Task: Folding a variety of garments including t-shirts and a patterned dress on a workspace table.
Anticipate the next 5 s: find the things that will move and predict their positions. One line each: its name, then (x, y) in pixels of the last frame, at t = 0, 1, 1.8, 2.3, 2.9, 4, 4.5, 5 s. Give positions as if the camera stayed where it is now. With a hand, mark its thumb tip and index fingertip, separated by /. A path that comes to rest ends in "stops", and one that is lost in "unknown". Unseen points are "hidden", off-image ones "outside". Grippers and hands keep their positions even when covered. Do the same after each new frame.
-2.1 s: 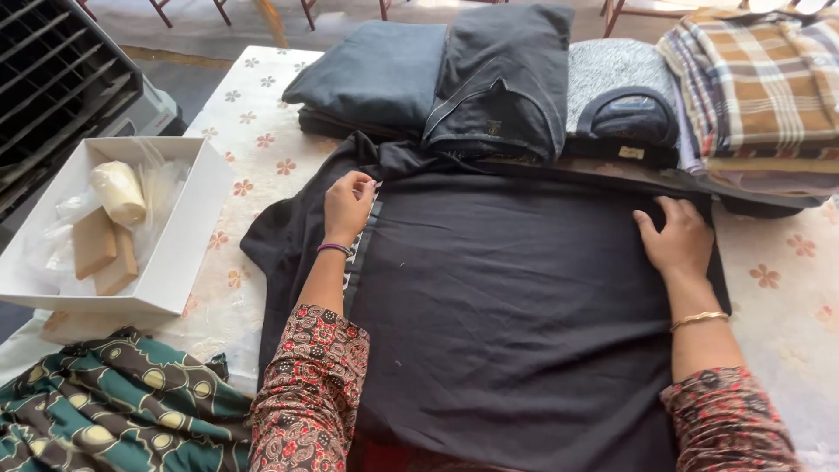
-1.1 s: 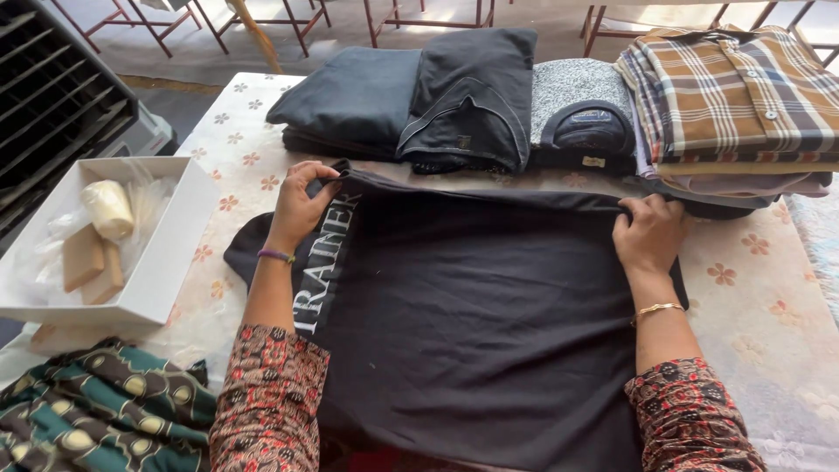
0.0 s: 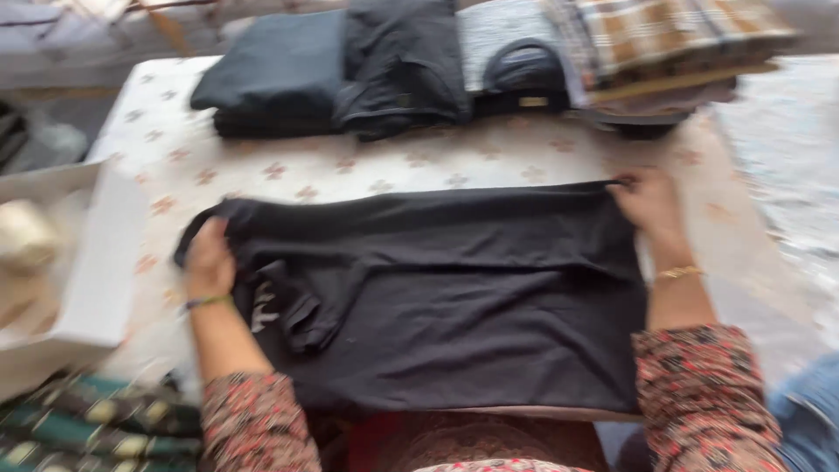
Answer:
black polo shirt: (439, 288) (434, 294) (422, 287) (422, 244) (429, 239) (426, 245) (420, 237) (410, 240)
left hand: (218, 239)/(218, 220) (228, 208)/(232, 208) (220, 197)/(232, 203) (211, 150)/(215, 152) (270, 160)/(242, 123) (266, 167)/(266, 168) (260, 155)/(275, 165) (249, 145)/(275, 157)
right hand: (611, 187)/(617, 175) (607, 181)/(624, 179) (607, 183)/(621, 178) (613, 128)/(627, 124) (544, 155)/(558, 125) (503, 186)/(509, 153) (308, 261)/(318, 241) (375, 145)/(374, 149)

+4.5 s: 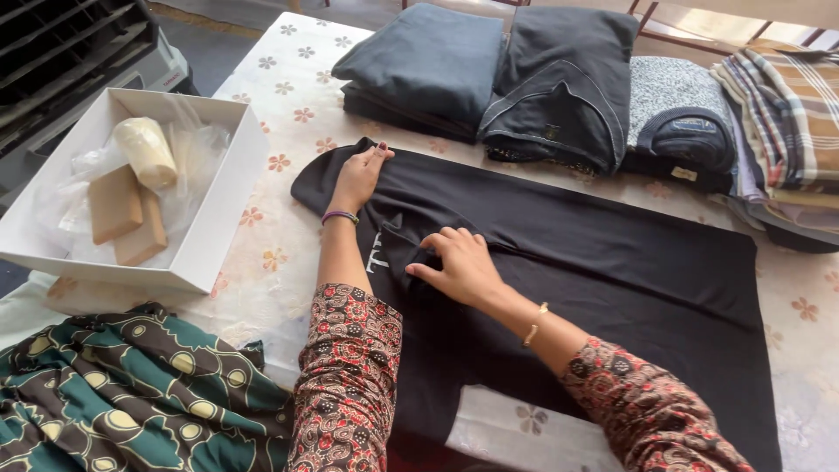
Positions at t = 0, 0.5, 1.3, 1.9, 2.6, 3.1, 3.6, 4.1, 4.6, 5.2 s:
black polo shirt: (537, 282) (529, 284) (519, 284) (521, 277) (521, 277) (534, 285) (533, 258) (528, 244) (525, 243) (511, 234)
left hand: (384, 144)/(389, 156) (381, 132)/(393, 148) (440, 168)/(437, 165) (412, 167)/(392, 140) (377, 225)/(357, 203) (355, 425)/(315, 397) (357, 222)/(360, 213) (384, 188)/(355, 170) (352, 200)/(337, 209) (435, 212)/(434, 201)
right hand: (411, 269)/(423, 250) (517, 173)/(513, 177) (464, 219)/(466, 187) (608, 221)/(646, 199) (641, 434)/(621, 368) (700, 441)/(676, 400) (778, 341)/(771, 331) (742, 282)/(748, 293) (730, 280)/(746, 285) (720, 275)/(735, 249)

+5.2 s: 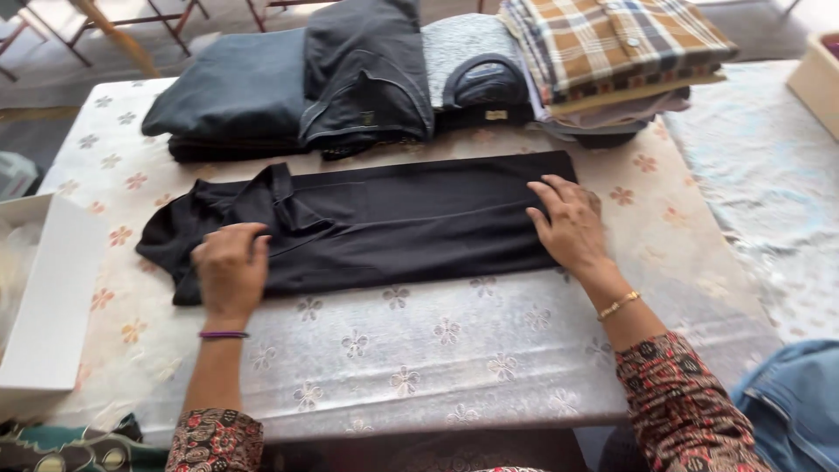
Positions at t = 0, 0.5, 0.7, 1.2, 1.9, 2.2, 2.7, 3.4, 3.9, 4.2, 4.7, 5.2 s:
black polo shirt: (374, 229) (367, 231) (359, 232) (400, 227) (400, 227) (389, 225) (383, 225) (388, 225) (375, 228) (362, 227) stops
left hand: (265, 237)/(261, 227) (410, 220)/(405, 215) (426, 230)/(426, 210) (418, 261)/(420, 225) (204, 232)/(204, 226) (212, 220)/(246, 225) (212, 211)/(249, 217) (261, 217)/(240, 200) (199, 276)/(188, 274) (178, 262)/(174, 265) (187, 262)/(181, 265) (177, 258)/(175, 266)
right hand: (532, 208)/(537, 181) (563, 203)/(561, 184) (531, 203)/(529, 182) (516, 232)/(521, 195) (310, 236)/(318, 202) (278, 211)/(277, 192) (352, 216)/(337, 212) (356, 226)/(357, 192) (552, 220)/(569, 190) (571, 235)/(588, 225) (567, 227)/(584, 201) (572, 255)/(568, 236)

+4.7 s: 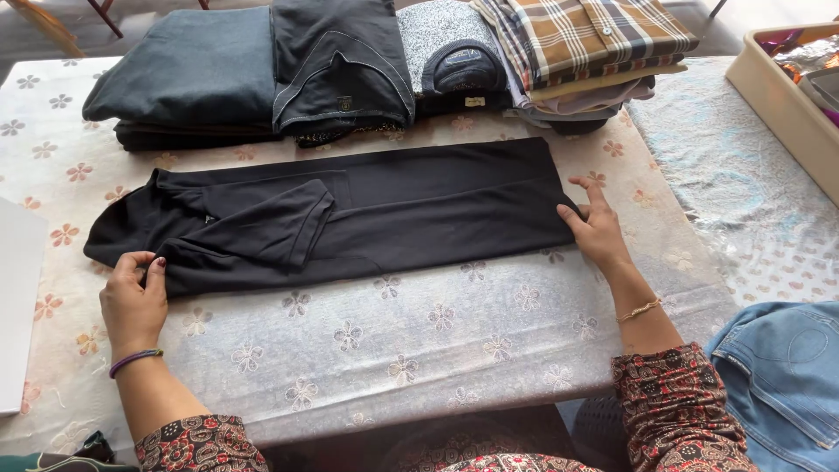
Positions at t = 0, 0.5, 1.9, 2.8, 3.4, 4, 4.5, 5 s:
black polo shirt: (354, 216) (354, 213) (376, 216) (370, 228) (339, 229) (328, 226) (324, 231) (328, 234)
left hand: (160, 257)/(153, 261) (146, 254)/(144, 263) (439, 284)/(440, 244) (185, 241)/(157, 224) (438, 195)/(433, 191) (459, 229)/(458, 205) (462, 221)/(458, 188) (489, 198)/(495, 191)
right hand: (561, 206)/(575, 182) (566, 233)/(560, 215) (474, 252)/(456, 220) (524, 203)/(560, 179) (479, 207)/(489, 161) (448, 178)/(444, 154) (480, 195)/(486, 192) (532, 153)/(525, 142)

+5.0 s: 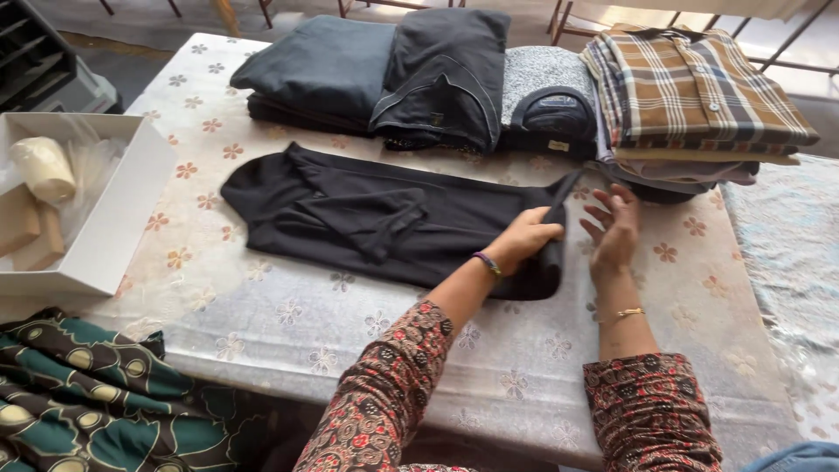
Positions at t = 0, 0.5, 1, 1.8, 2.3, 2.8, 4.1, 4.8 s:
black polo shirt: (400, 223) (380, 214) (356, 216) (354, 212) (362, 219) (363, 213) (491, 245) (493, 246)
left hand: (560, 231)/(567, 226) (344, 176)/(362, 163) (297, 188)/(315, 176) (360, 192)/(356, 168) (338, 185)/(332, 163) (384, 216)/(388, 186) (468, 260)/(453, 239) (450, 254)/(447, 237)
right hand: (616, 198)/(611, 187) (635, 203)/(632, 195) (629, 201)/(625, 192) (394, 237)/(398, 198) (417, 222)/(434, 186) (444, 236)/(441, 215) (536, 245)/(544, 229) (536, 292)/(538, 249)

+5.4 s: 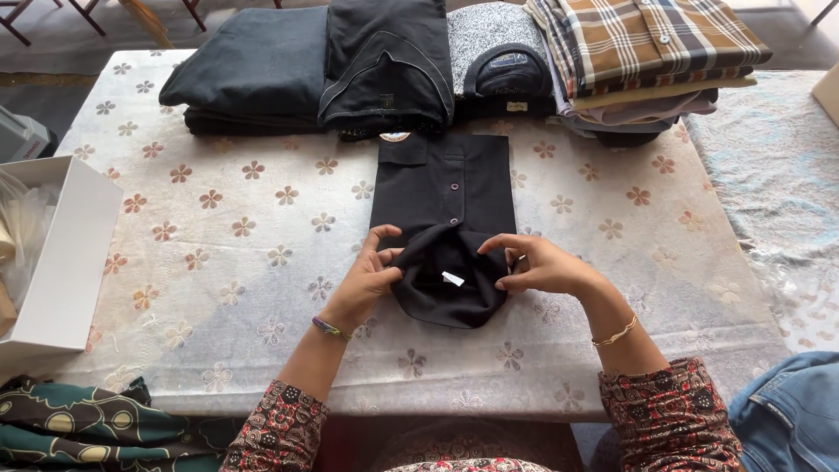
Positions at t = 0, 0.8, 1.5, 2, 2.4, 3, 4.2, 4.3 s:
black polo shirt: (446, 226) (445, 224) (451, 226) (466, 243) (491, 249) outside outside outside
left hand: (403, 270)/(404, 238) (413, 254)/(403, 219) (395, 219)/(368, 204) (412, 248)/(388, 208) (445, 242)/(430, 190) outside (459, 295)/(468, 268) (428, 304)/(433, 272)
right hand: (501, 287)/(482, 257) (466, 274)/(459, 232) (507, 230)/(526, 205) (516, 220)/(520, 205) (537, 222)/(535, 175) outside (625, 120)/(617, 110) (559, 146)/(557, 135)

